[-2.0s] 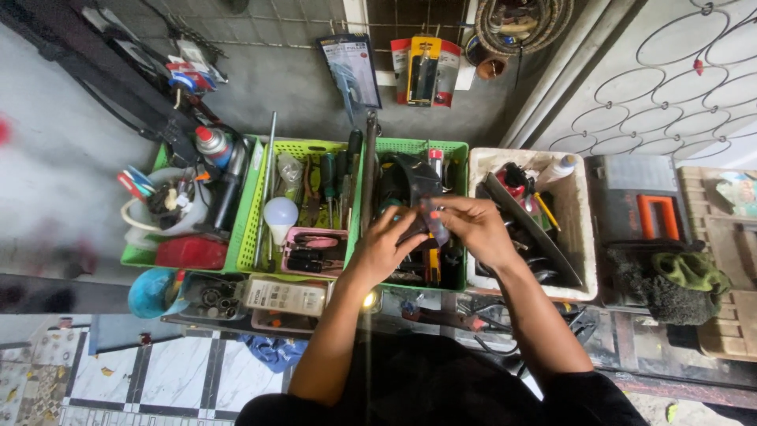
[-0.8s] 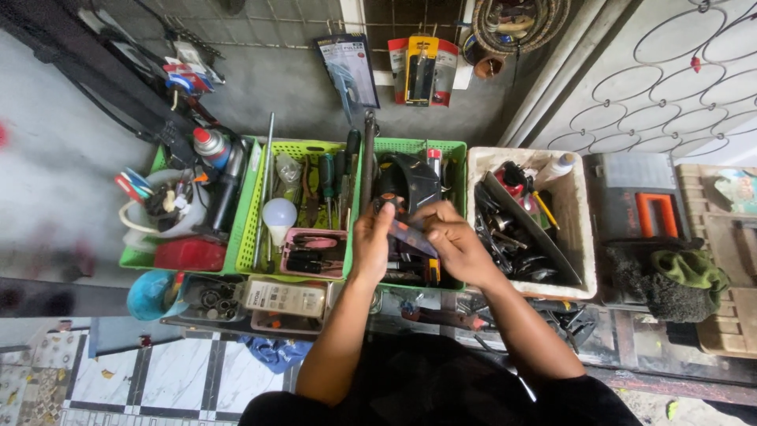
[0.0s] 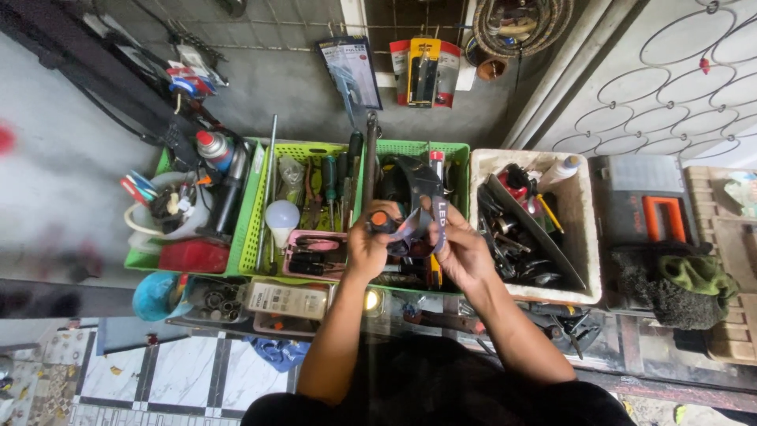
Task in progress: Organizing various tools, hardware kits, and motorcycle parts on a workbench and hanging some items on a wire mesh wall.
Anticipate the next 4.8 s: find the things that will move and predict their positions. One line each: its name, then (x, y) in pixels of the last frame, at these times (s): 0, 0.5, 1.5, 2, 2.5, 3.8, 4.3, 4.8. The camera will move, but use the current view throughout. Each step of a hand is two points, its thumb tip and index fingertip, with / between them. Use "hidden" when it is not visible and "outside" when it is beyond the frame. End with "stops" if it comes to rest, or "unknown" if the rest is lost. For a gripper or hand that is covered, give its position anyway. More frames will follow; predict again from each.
LED headlamp with orange button: (402, 225) (417, 228) (417, 223) (413, 180) (403, 91) outside outside outside
left hand: (385, 240)/(394, 216) (425, 258)/(421, 205) (413, 239)/(423, 203) (432, 195)/(416, 155) (420, 106)/(402, 68) outside outside outside
right hand: (439, 224)/(431, 202) (430, 239)/(426, 213) (436, 213)/(435, 199) (432, 174)/(435, 170) (428, 79)/(435, 70) outside outside outside

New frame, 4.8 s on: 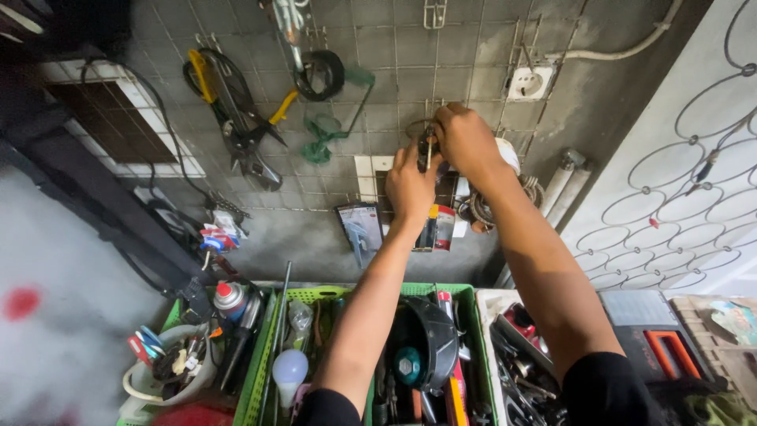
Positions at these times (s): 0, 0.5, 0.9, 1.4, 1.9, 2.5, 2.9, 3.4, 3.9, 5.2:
left hand: (440, 156)/(417, 137) (430, 162)/(410, 145) (418, 190)/(404, 168) (421, 270)/(409, 246) (447, 343)/(434, 314) outside outside outside outside outside
right hand: (436, 125)/(439, 120) (451, 137)/(449, 127) (446, 211)/(445, 192) (451, 282)/(448, 258) (478, 357)/(480, 326) outside outside outside outside outside

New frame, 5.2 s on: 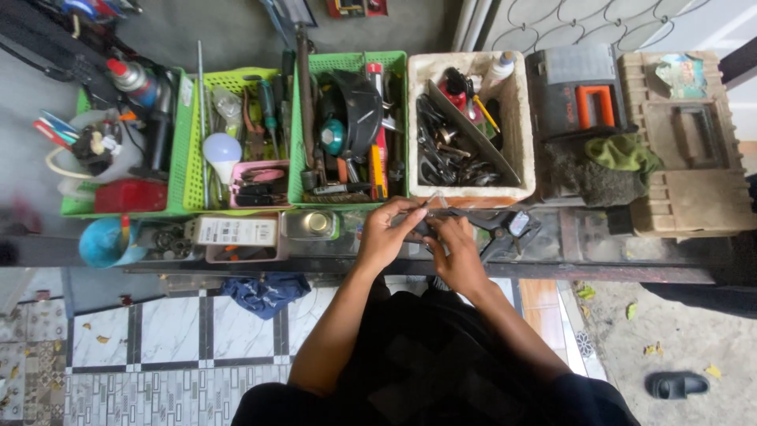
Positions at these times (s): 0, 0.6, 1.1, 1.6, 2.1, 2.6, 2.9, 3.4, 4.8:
black and yellow tool with white cord loop: (423, 220) (348, 170) (286, 98) (254, 55) outside outside outside outside outside
left hand: (421, 213)/(425, 208) (347, 151)/(352, 146) (284, 96)/(285, 90) outside outside outside outside outside outside
right hand: (428, 239)/(430, 221) (363, 178)/(364, 155) (281, 52)/(282, 52) outside outside outside outside outside outside

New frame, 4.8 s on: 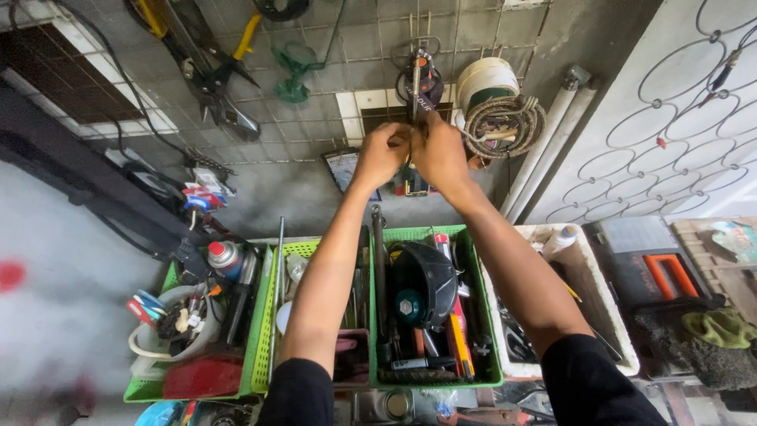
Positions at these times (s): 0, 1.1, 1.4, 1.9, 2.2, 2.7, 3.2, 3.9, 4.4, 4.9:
small shiny fob with metal clip: hidden (630, 405) (630, 405) (630, 405) (630, 405) (630, 405) (631, 407) (654, 422) (616, 418) (565, 410)
left hand: (407, 143)/(412, 129) (428, 285)/(419, 265) (454, 334)/(445, 314) (522, 382)/(514, 360) (551, 412)/(544, 394) outside/(596, 424) outside outside outside outside
right hand: (417, 129)/(421, 121) (465, 310)/(467, 287) (495, 347)/(498, 324) (575, 392)/(577, 366) (616, 413)/(615, 390) outside/(673, 416) outside/(678, 417) outside outside outside

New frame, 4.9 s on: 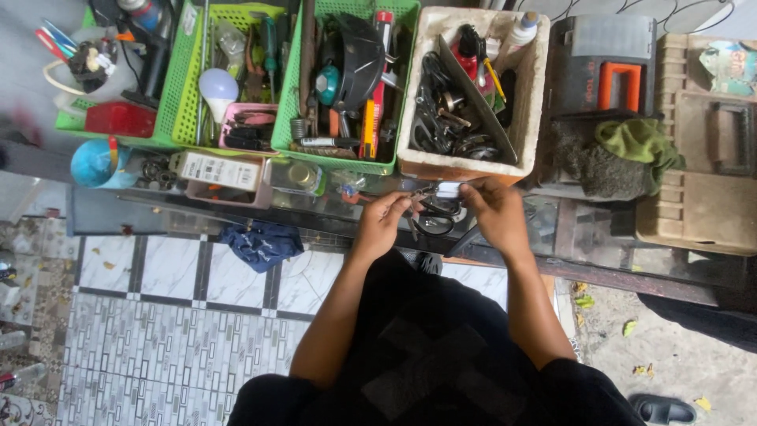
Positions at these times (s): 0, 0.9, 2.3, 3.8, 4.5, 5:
small shiny fob with metal clip: (442, 191) (417, 185) (325, 76) outside outside outside
left hand: (409, 200)/(420, 195) (399, 184)/(411, 182) (293, 71)/(294, 63) outside outside outside
right hand: (465, 188)/(463, 188) (419, 189)/(418, 179) (312, 77)/(316, 67) outside outside outside

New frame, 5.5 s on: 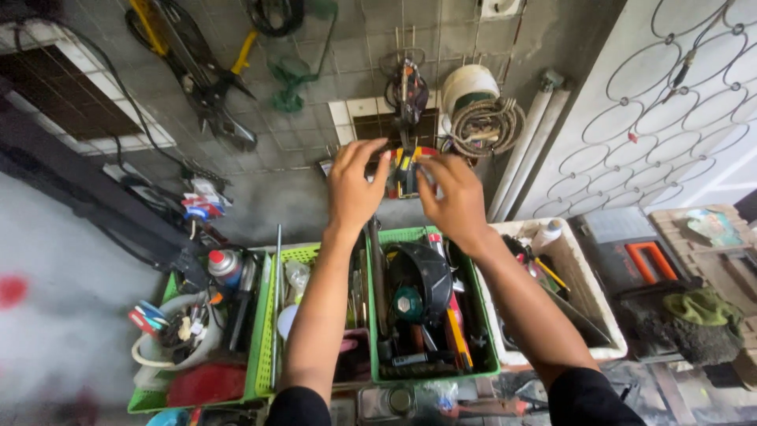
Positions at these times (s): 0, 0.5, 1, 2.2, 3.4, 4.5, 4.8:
rusty scissors with black loop handles: (516, 407) (516, 407) (516, 407) (516, 407) (562, 417) (541, 404) (538, 404)
left hand: (386, 155)/(382, 140) (407, 222)/(401, 202) (451, 291)/(443, 264) outside/(554, 383) outside/(549, 374) (538, 415)/(539, 394) (535, 413)/(536, 394)
right hand: (421, 175)/(419, 158) (438, 226)/(435, 208) (481, 290)/(484, 265) outside/(569, 397) outside/(579, 399) outside outside

